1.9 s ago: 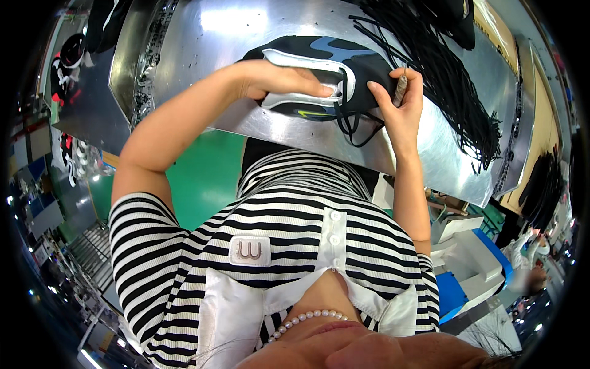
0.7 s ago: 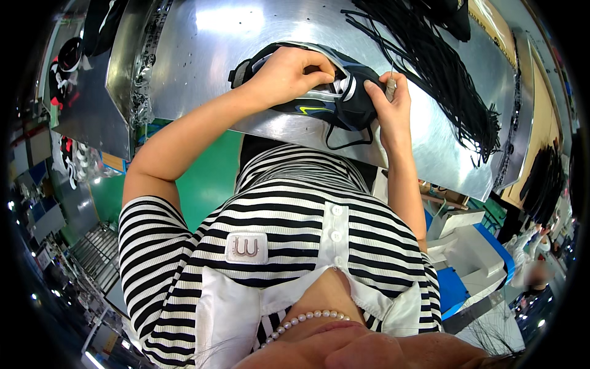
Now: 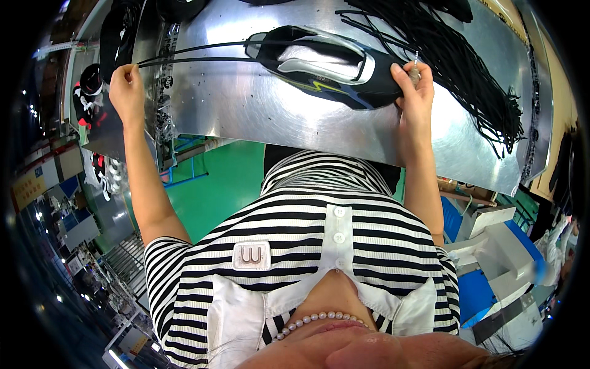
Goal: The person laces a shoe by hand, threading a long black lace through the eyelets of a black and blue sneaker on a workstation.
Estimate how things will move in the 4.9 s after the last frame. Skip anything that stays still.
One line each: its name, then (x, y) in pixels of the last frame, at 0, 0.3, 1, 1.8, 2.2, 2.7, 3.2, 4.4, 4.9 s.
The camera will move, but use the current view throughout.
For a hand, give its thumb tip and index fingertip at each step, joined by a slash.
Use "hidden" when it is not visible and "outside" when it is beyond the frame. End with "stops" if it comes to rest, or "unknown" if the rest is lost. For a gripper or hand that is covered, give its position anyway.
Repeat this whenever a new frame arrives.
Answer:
black and blue sneaker: (327, 67) (335, 69) (319, 77) (327, 89) (332, 91) (337, 90) (337, 89) (346, 83) (325, 81)
long black shoelace: (207, 52) (313, 61) (333, 74) (358, 94) (356, 103) (354, 79) (353, 103) (361, 91) (340, 56)
small lacing awl: (414, 74) (408, 75) (377, 69) (379, 72) (376, 86) (367, 92) (370, 87) (381, 52) (460, 71)
left hand: (145, 61)/(142, 61) (281, 80)/(286, 81) (310, 68)/(312, 64) (340, 70)/(340, 84) (349, 77)/(341, 86) (350, 83)/(344, 81) (349, 81)/(345, 80) (336, 94)/(339, 89) (326, 74)/(331, 81)
right hand: (395, 66)/(405, 69) (392, 67)/(401, 69) (358, 68)/(354, 71) (356, 71)/(356, 66) (356, 87)/(367, 74) (355, 93)/(371, 77) (367, 93)/(373, 92) (382, 50)/(376, 48) (463, 60)/(456, 50)

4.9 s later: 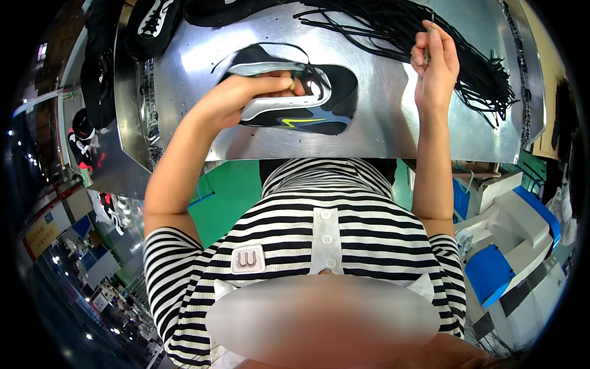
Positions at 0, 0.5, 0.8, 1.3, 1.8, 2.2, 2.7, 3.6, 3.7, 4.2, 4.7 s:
black and blue sneaker: (290, 92) (295, 86) (285, 86) (286, 99) (293, 98) (289, 98) (287, 94) (301, 90) (303, 91) (304, 81) (304, 76)
long black shoelace: (300, 63) (318, 81) (232, 70) (303, 101) (316, 98) (315, 95) (317, 81) (319, 73) (321, 74) (334, 77) (327, 77)
small lacing awl: (429, 44) (330, 43) (330, 43) (330, 57) (331, 65) (323, 70) (339, 55) (345, 68) (349, 70) (349, 94) (343, 93)
left hand: (289, 85)/(297, 90) (255, 77)/(272, 87) (105, 121)/(106, 116) (286, 118)/(284, 111) (303, 86)/(279, 48) (304, 94)/(295, 48) (289, 103)/(299, 70) (301, 69)/(299, 51) (302, 67)/(300, 49) (312, 82)/(300, 45) (309, 88)/(304, 64)
right hand: (429, 32)/(419, 23) (331, 46)/(334, 43) (331, 47)/(334, 44) (310, 70)/(315, 53) (313, 74)/(312, 61) (315, 73)/(316, 63) (325, 57)/(330, 50) (333, 75)/(336, 64) (336, 74)/(338, 65) (328, 104)/(337, 94) (322, 93)/(325, 91)

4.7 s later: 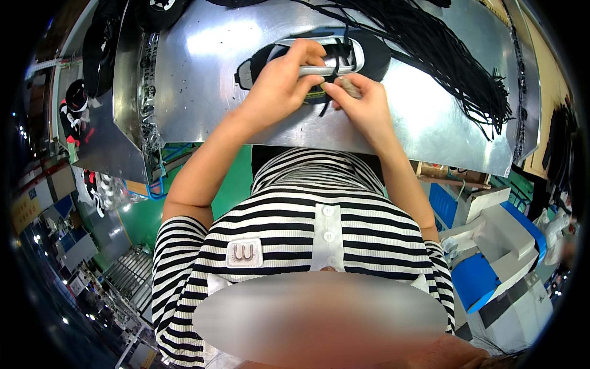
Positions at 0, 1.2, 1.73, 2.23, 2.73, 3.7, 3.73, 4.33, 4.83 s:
black and blue sneaker: (315, 65) (310, 67) (310, 69) (312, 86) (306, 90) (300, 87) (300, 87) (310, 84) (311, 84)
long black shoelace: (336, 70) (334, 59) (339, 64) (327, 104) (328, 88) (320, 92) (320, 92) (312, 93) (324, 87)
small lacing awl: (349, 88) (340, 83) (341, 84) (334, 86) (351, 60) (330, 80) (330, 80) (311, 75) (356, 63)
left hand: (318, 77)/(317, 53) (316, 77)/(310, 63) (323, 95)/(327, 82) (310, 107)/(314, 105) (316, 103)/(312, 69) (307, 84)/(300, 62) (308, 84)/(300, 62) (299, 95)/(310, 65) (292, 69)/(305, 54)
right hand: (329, 85)/(332, 83) (339, 87)/(345, 85) (331, 83)/(335, 85) (329, 94)/(327, 85) (326, 64)/(324, 62) (331, 85)/(339, 82) (330, 85)/(339, 82) (311, 80)/(323, 77) (351, 69)/(352, 56)

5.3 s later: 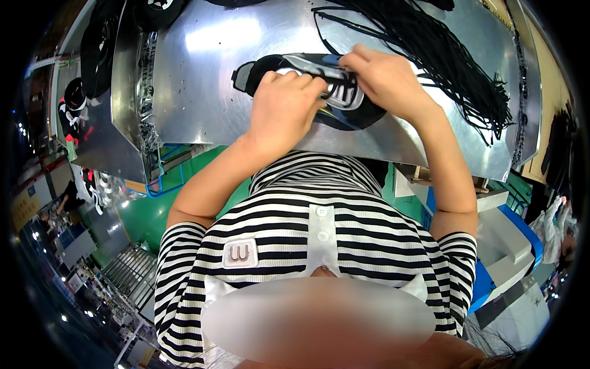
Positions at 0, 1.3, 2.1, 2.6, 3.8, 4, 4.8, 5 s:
black and blue sneaker: (315, 89) (287, 72) (300, 69) (299, 69) (298, 76) (298, 78) (304, 85) (298, 84)
long black shoelace: (330, 81) (312, 67) (324, 62) (326, 63) (320, 105) (324, 65) (329, 82) (324, 83)
small lacing awl: hidden (351, 64) (342, 86) (336, 90) (326, 66) (359, 23) (373, 63) (345, 56)
left hand: (320, 106)/(321, 90) (305, 79)/(305, 65) (316, 83)/(306, 70) (315, 83)/(304, 73) (306, 95)/(305, 90) (307, 97)/(304, 92) (313, 89)/(310, 52) (306, 70)/(302, 50)
right hand: (365, 74)/(348, 63) (332, 66)/(332, 65) (339, 96)/(342, 84) (336, 92)/(339, 89) (317, 75)/(316, 63) (347, 27)/(344, 16) (360, 64)/(355, 53) (324, 61)/(321, 54)

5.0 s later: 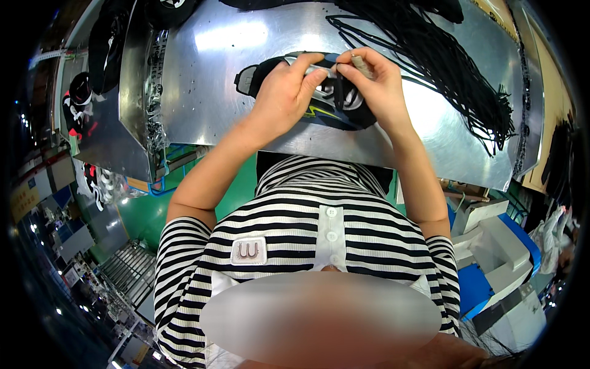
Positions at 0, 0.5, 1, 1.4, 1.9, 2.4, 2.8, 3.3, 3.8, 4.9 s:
black and blue sneaker: (313, 90) (310, 91) (311, 90) (312, 90) (312, 88) (314, 88) (317, 91) (319, 88) (323, 87) (326, 70)
long black shoelace: (339, 90) (334, 97) (333, 101) (331, 98) (331, 101) (329, 96) (335, 94) (338, 88) (329, 78) (336, 69)
small lacing awl: (361, 65) (349, 84) (345, 87) (344, 86) (341, 83) (341, 83) (357, 77) (375, 71) (342, 82) (347, 123)
left hand: (323, 77)/(319, 56) (324, 87)/(315, 68) (322, 88)/(317, 68) (320, 87)/(315, 67) (323, 86)/(316, 64) (318, 87)/(318, 67) (315, 82)/(317, 63) (323, 81)/(325, 61) (322, 61)/(326, 64) (323, 52)/(312, 34)
right hand: (340, 68)/(338, 62) (346, 89)/(350, 81) (345, 91)/(350, 88) (343, 90)/(347, 89) (341, 84)/(345, 76) (340, 87)/(345, 73) (352, 82)/(354, 59) (360, 68)/(365, 57) (340, 83)/(336, 74) (327, 117)/(327, 108)

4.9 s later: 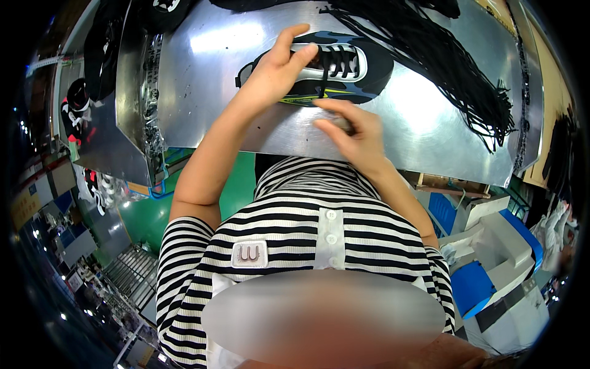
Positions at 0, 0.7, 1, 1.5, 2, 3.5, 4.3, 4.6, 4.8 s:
black and blue sneaker: (319, 70) (309, 86) (307, 85) (304, 82) (305, 81) (321, 101) (317, 95) stops
long black shoelace: (329, 68) (321, 72) (318, 71) (320, 70) (313, 73) (335, 97) (333, 88) (335, 87) (330, 82)
small lacing awl: (341, 123) (345, 75) (343, 82) (331, 99) (329, 105) (367, 74) (354, 68) (363, 78) (361, 94)
left hand: (314, 52)/(304, 35) (314, 98)/(312, 83) (311, 97)/(306, 81) (312, 96)/(305, 83) (311, 109)/(320, 88) (309, 128)/(293, 115) (317, 64)/(304, 88) (324, 66)/(305, 85) (322, 65)/(305, 87)
right hand: (321, 117)/(321, 108) (318, 72)/(321, 78) (324, 81)/(327, 81) (328, 102)/(336, 104) (327, 104)/(331, 109) (355, 69)/(358, 66) (337, 74)/(340, 70) (346, 81)/(347, 76) (338, 97)/(342, 89)

